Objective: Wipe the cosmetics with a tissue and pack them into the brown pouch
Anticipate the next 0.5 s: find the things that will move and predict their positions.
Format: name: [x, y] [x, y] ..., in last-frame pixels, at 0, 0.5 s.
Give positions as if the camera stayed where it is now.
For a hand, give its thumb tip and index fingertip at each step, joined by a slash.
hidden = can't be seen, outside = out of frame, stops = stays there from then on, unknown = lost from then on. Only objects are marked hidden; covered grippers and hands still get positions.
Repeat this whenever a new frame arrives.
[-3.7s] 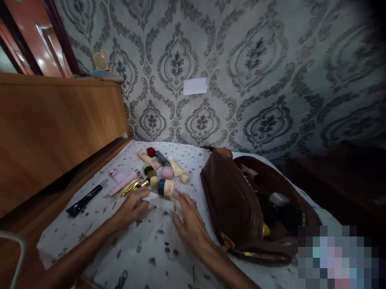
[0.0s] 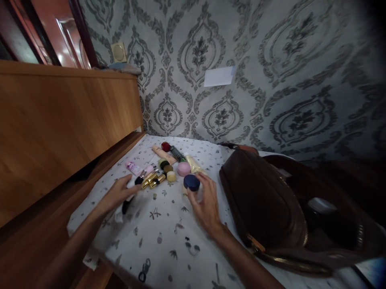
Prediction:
white tissue: [119, 212] [163, 234]
black cosmetic tube with silver neck: [131, 195] [176, 220]
left hand: [142, 184]/[134, 187] [182, 200]/[178, 200]
right hand: [188, 189]/[192, 176] [178, 212]/[174, 198]

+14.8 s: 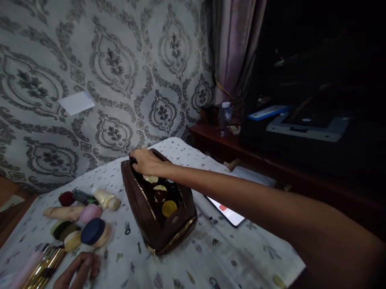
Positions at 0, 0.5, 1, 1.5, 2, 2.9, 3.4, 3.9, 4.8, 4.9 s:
white tissue: hidden hidden hidden outside [77, 286] [73, 205] [71, 176] outside outside outside
pale yellow cosmetic tube: [103, 197] [103, 197] [103, 197] [103, 197] [103, 197] [105, 197] [81, 187] [72, 279] [78, 287] [78, 285]
right hand: [136, 166]/[132, 164] [139, 174]/[136, 170] [126, 158]/[119, 157] [110, 282]/[96, 281] [104, 247]/[99, 236] [111, 248]/[100, 242] [102, 241]/[102, 227] outside/[74, 277] [88, 288]/[75, 280] outside/[72, 281]

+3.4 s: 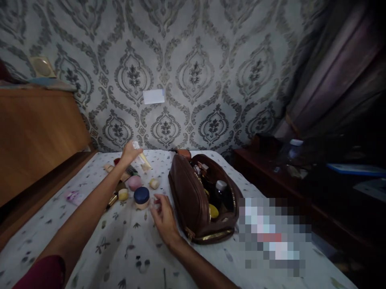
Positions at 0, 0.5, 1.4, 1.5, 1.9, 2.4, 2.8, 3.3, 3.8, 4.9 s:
white tissue: [136, 149] [127, 228] [116, 240] [116, 242] [126, 241] [124, 250] [116, 251] [114, 259] [116, 245] [114, 242]
pale yellow cosmetic tube: [142, 161] [140, 221] [138, 228] [138, 228] [137, 226] [141, 236] [144, 246] [140, 231] [141, 223] [140, 218]
left hand: [143, 147]/[140, 145] [137, 196]/[135, 200] [134, 201]/[135, 210] [133, 200]/[135, 208] [124, 201]/[136, 202] [133, 208]/[143, 197] [132, 216]/[134, 225] [133, 207]/[134, 219] [128, 201]/[129, 210] [125, 197]/[127, 207]
right hand: [152, 208]/[152, 198] [133, 228]/[134, 221] [140, 235]/[133, 223] [137, 236]/[132, 223] [132, 232]/[134, 215] [143, 215]/[136, 226] [137, 223]/[129, 248] [140, 238]/[138, 216] [147, 210]/[144, 214] [141, 220]/[140, 218]

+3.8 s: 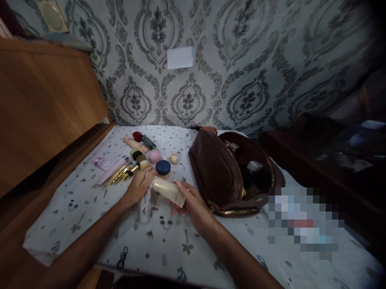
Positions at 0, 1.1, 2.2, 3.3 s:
right hand: [175, 180]/[169, 184] [170, 188]/[167, 186] [172, 188]/[172, 184] [171, 191]/[172, 177]

